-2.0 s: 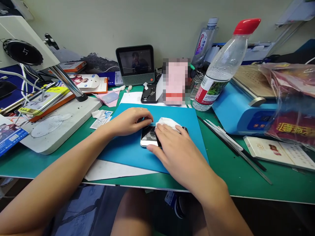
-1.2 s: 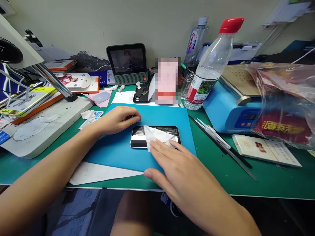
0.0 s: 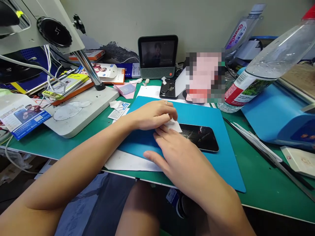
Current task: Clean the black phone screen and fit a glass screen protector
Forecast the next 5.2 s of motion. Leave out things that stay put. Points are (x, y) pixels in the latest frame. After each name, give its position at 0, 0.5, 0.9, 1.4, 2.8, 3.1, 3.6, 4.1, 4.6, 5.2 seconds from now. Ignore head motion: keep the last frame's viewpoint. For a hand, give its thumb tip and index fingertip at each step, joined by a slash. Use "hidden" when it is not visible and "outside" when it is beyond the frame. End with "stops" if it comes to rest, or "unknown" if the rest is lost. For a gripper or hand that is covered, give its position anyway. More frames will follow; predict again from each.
white cleaning wipe: (172, 127) (178, 130) (193, 141) (203, 139) (206, 139) (200, 131) (166, 135) (193, 144) (188, 134) (166, 138)
left hand: (167, 117)/(174, 122) (164, 111)/(173, 114) (166, 112)/(172, 116) (172, 113)/(173, 118) (175, 111)/(175, 115) (174, 111)/(176, 114) (172, 111)/(175, 114) (176, 113)/(175, 115) (187, 129)/(182, 117) (179, 107)/(177, 113)
right hand: (147, 150)/(153, 129) (155, 165)/(164, 133) (170, 181)/(180, 148) (176, 161)/(191, 129) (185, 166)/(193, 131) (172, 153)/(190, 123) (140, 164)/(159, 127) (176, 176)/(183, 135) (161, 161)/(177, 126) (144, 167)/(157, 130)

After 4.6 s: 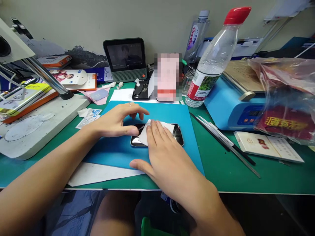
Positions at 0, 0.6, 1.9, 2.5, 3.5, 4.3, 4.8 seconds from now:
white cleaning wipe: (155, 132) (132, 140) (134, 139) (159, 143) (144, 133) (140, 114) (138, 112)
black phone: (157, 135) (159, 135) (159, 135) (156, 133) (163, 134) (147, 134) (145, 135)
left hand: (142, 129)/(148, 116) (133, 108)/(144, 113) (138, 110)/(145, 116) (137, 126)/(146, 122) (136, 144)/(154, 123) (136, 107)/(140, 109) (129, 110)/(138, 108)
right hand: (127, 164)/(145, 126) (108, 173)/(126, 133) (101, 185)/(126, 136) (149, 181)/(151, 140) (129, 163)/(134, 132) (147, 142)/(143, 125) (136, 150)/(137, 125)

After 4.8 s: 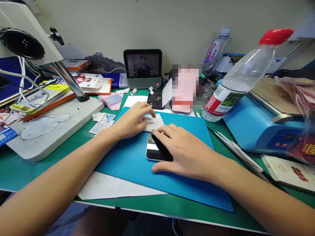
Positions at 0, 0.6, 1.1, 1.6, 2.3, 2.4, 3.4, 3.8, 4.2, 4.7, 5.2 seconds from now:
black phone: (161, 149) (174, 141) (175, 139) (170, 140) (170, 140) (170, 140) (170, 140) (170, 140) (170, 140) (171, 140) (174, 140)
glass screen protector: hidden (174, 140) (175, 138) (170, 138) (170, 139) (170, 139) (169, 139) (169, 139) (170, 139) (172, 138) (177, 134)
left hand: (144, 120)/(154, 119) (164, 160)/(163, 135) (166, 161)/(163, 134) (169, 158)/(164, 133) (170, 160)/(166, 135) (169, 159)/(167, 135) (169, 158)/(164, 137) (169, 157)/(166, 135) (169, 157)/(161, 138) (167, 156)/(165, 135) (165, 156)/(161, 137)
right hand: (152, 166)/(152, 136) (166, 155)/(160, 128) (165, 153)/(161, 127) (170, 130)/(161, 129) (170, 130)/(163, 128) (169, 130)/(162, 129) (169, 130)/(164, 130) (169, 130)/(164, 128) (170, 129)/(164, 127) (169, 129)/(165, 126) (162, 146)/(169, 124)

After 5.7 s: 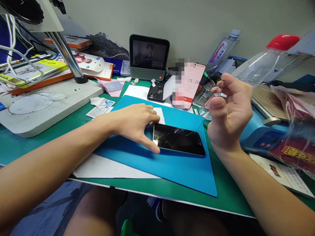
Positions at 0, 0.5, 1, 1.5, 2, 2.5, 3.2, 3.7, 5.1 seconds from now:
white cleaning wipe: (158, 115) (153, 117) (152, 116) (157, 115) (165, 134) (178, 138) (189, 140) (153, 143) (149, 130)
glass screen protector: (197, 105) (193, 101) (188, 105) (185, 109) (175, 117) (175, 118) (175, 120) (171, 117) (171, 117)
left hand: (158, 154)/(152, 128) (150, 111)/(149, 109) (147, 107)/(150, 105) (153, 110)/(154, 112) (157, 136)/(158, 140) (175, 160)/(184, 145) (186, 172)/(196, 146) (158, 179)/(164, 145) (170, 158)/(165, 130)
right hand: (214, 100)/(221, 75) (205, 103)/(218, 84) (208, 100)/(210, 88) (192, 101)/(195, 95) (186, 105)/(184, 100) (201, 95)/(186, 100) (203, 114)/(191, 116) (191, 158)/(183, 133) (178, 152)/(175, 128)

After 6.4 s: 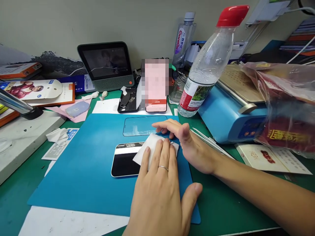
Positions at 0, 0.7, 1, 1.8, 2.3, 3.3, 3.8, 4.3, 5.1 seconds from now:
white cleaning wipe: (155, 151) (132, 166) (108, 168) (155, 153) (113, 172) (157, 160) (118, 167) (118, 156) (150, 164)
left hand: (203, 181)/(176, 143) (153, 203)/(154, 164) (134, 193)/(129, 154) (207, 189)/(175, 148) (141, 205)/(140, 162) (208, 207)/(181, 159) (146, 199)/(138, 160) (157, 177)/(140, 145) (187, 210)/(168, 161)
right hand: (187, 124)/(152, 126) (188, 120)/(153, 124) (182, 120)/(151, 124) (185, 123)/(154, 125) (181, 122)/(152, 125) (186, 121)/(152, 126) (179, 122)/(149, 128) stops

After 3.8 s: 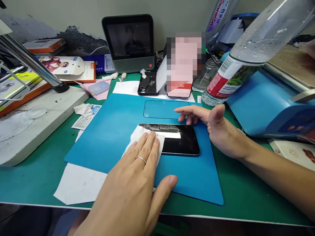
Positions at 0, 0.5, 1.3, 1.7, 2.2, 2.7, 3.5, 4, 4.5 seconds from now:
white cleaning wipe: (143, 144) (144, 134) (176, 146) (138, 137) (178, 138) (151, 144) (174, 136) (158, 146) (153, 137)
left hand: (174, 176)/(163, 140) (185, 158)/(163, 127) (217, 192)/(194, 146) (164, 159)/(152, 129) (231, 172)/(202, 136) (178, 184)/(172, 142) (227, 166)/(197, 132) (194, 182)/(179, 145) (201, 158)/(173, 127)
right hand: (222, 102)/(174, 112) (222, 100)/(175, 113) (224, 100)/(177, 114) (216, 99)/(175, 114) (221, 102)/(178, 115) (205, 107)/(179, 114) (203, 103)/(180, 111) (204, 103)/(179, 111) (207, 103)/(179, 111)

